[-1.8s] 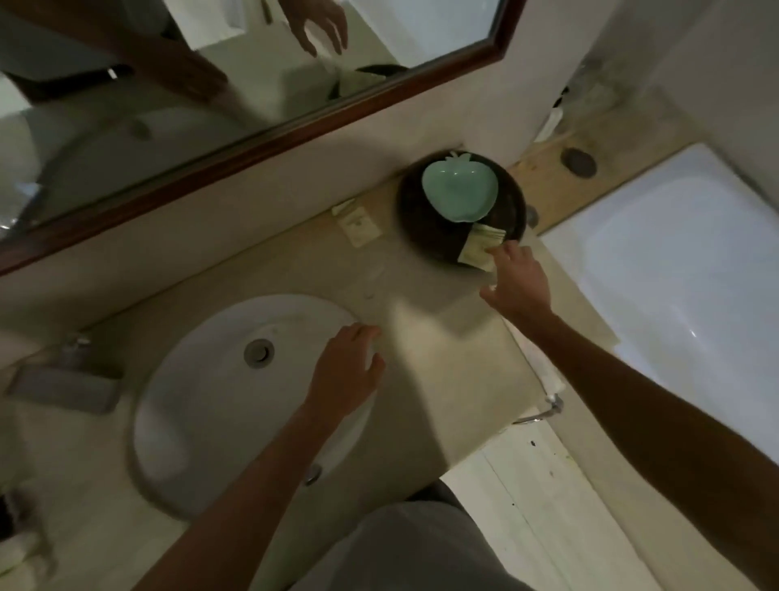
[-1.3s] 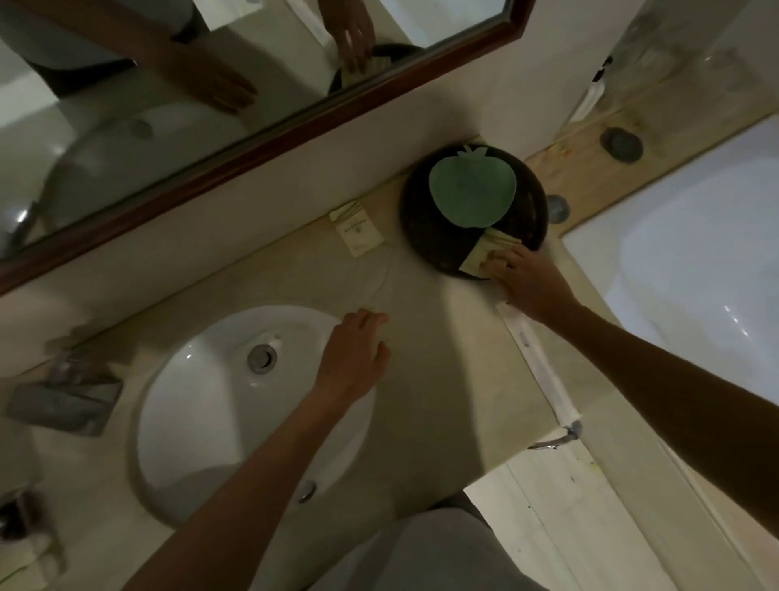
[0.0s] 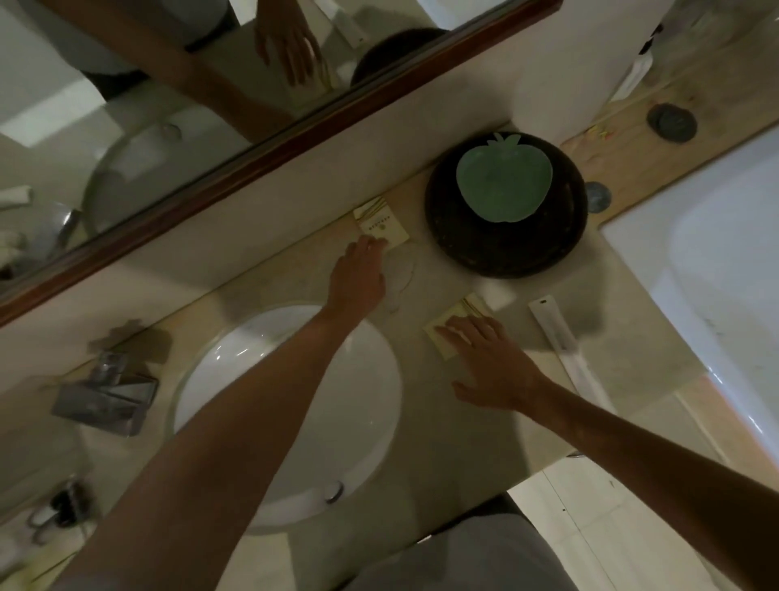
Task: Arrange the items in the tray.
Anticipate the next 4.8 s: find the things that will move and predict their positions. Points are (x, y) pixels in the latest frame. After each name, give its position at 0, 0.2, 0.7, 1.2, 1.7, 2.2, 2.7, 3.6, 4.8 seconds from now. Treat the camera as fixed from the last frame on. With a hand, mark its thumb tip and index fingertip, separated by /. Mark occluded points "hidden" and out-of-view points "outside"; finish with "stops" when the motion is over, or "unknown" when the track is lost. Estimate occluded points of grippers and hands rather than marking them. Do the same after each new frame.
pale yellow sachet: (456, 327) (461, 326) (461, 326) (452, 338) (460, 342) (426, 282) (417, 305) (46, 570) (46, 586)
pale yellow sachet: (382, 224) (383, 224) (407, 288) (410, 290) (410, 290) (421, 286) (415, 307) (44, 575) outside
long white toiletry packet: outside outside outside outside outside outside outside outside (78, 588)
left hand: (375, 276)/(382, 242) (375, 244)/(399, 213) (438, 310)/(427, 281) (446, 343)/(442, 310) (470, 362)/(443, 323) (424, 303)/(418, 261) (411, 335)/(409, 282) outside/(38, 549) outside
right hand: (452, 388)/(443, 326) (465, 393)/(463, 341) (460, 393)/(452, 348) (502, 371)/(489, 361) (496, 376)/(482, 366) (490, 384)/(476, 376) (471, 397)/(457, 388) outside/(128, 581) outside

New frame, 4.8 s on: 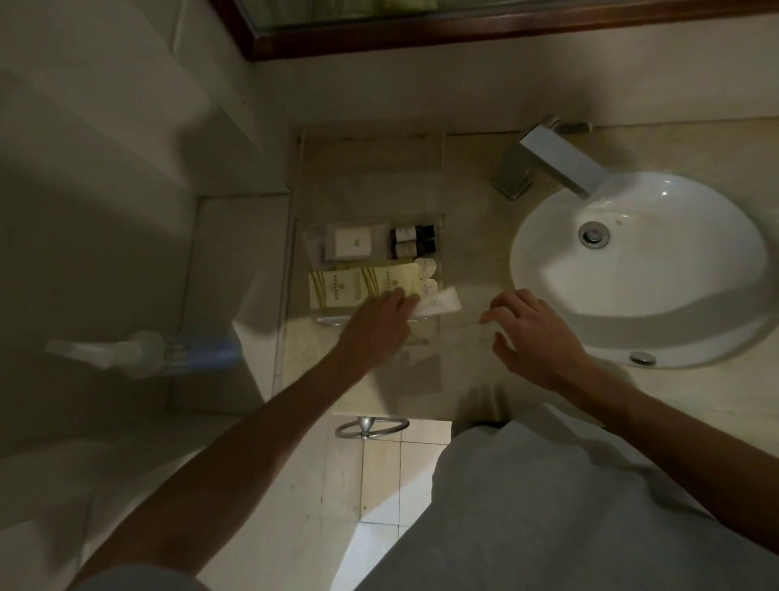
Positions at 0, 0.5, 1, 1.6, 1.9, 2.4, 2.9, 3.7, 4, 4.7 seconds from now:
long white toiletry packet: (392, 311) (377, 276) stops
long white toiletry packet: outside outside outside outside outside outside outside (482, 294) (395, 292) (382, 295)
left hand: (403, 325)/(412, 298) (402, 282)/(402, 255) (588, 300)/(594, 255) outside outside outside outside (480, 310)/(486, 281) (395, 308)/(402, 282) (393, 307)/(394, 278)
right hand: (500, 340)/(487, 322) (532, 344)/(519, 325) (669, 331)/(680, 292) outside outside outside outside (568, 333)/(552, 326) (486, 331)/(473, 324) (476, 326)/(466, 319)

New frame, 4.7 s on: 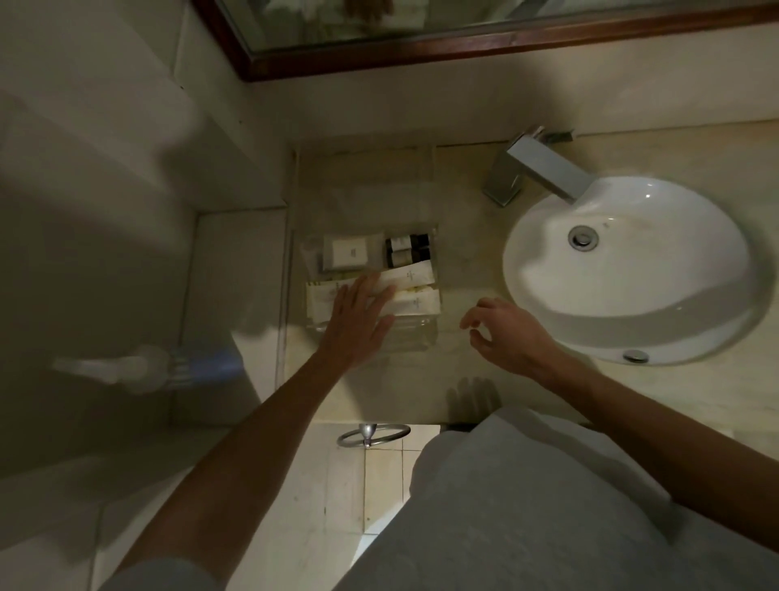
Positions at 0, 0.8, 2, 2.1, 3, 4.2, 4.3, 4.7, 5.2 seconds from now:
long white toiletry packet: (375, 283) (377, 281) (345, 214) stops
clear acrylic toiletry tray: (371, 280) (371, 280) (371, 281) (371, 279) (366, 244) (364, 230) (364, 229) (365, 216) (365, 184)
left hand: (390, 315)/(391, 286) (382, 289)/(387, 271) (302, 300)/(311, 309) (300, 301)/(310, 308) (292, 263)/(300, 269) (331, 236)/(288, 225) (353, 258)/(313, 218) (357, 255)/(340, 221) (353, 230)/(345, 205)
right hand: (472, 330)/(462, 324) (525, 336)/(513, 332) (436, 288)/(438, 308) (435, 288)/(436, 308) (426, 253)/(424, 272) (412, 243)/(433, 221) (396, 268)/(412, 219) (393, 260)/(400, 212) (397, 230)/(399, 201)

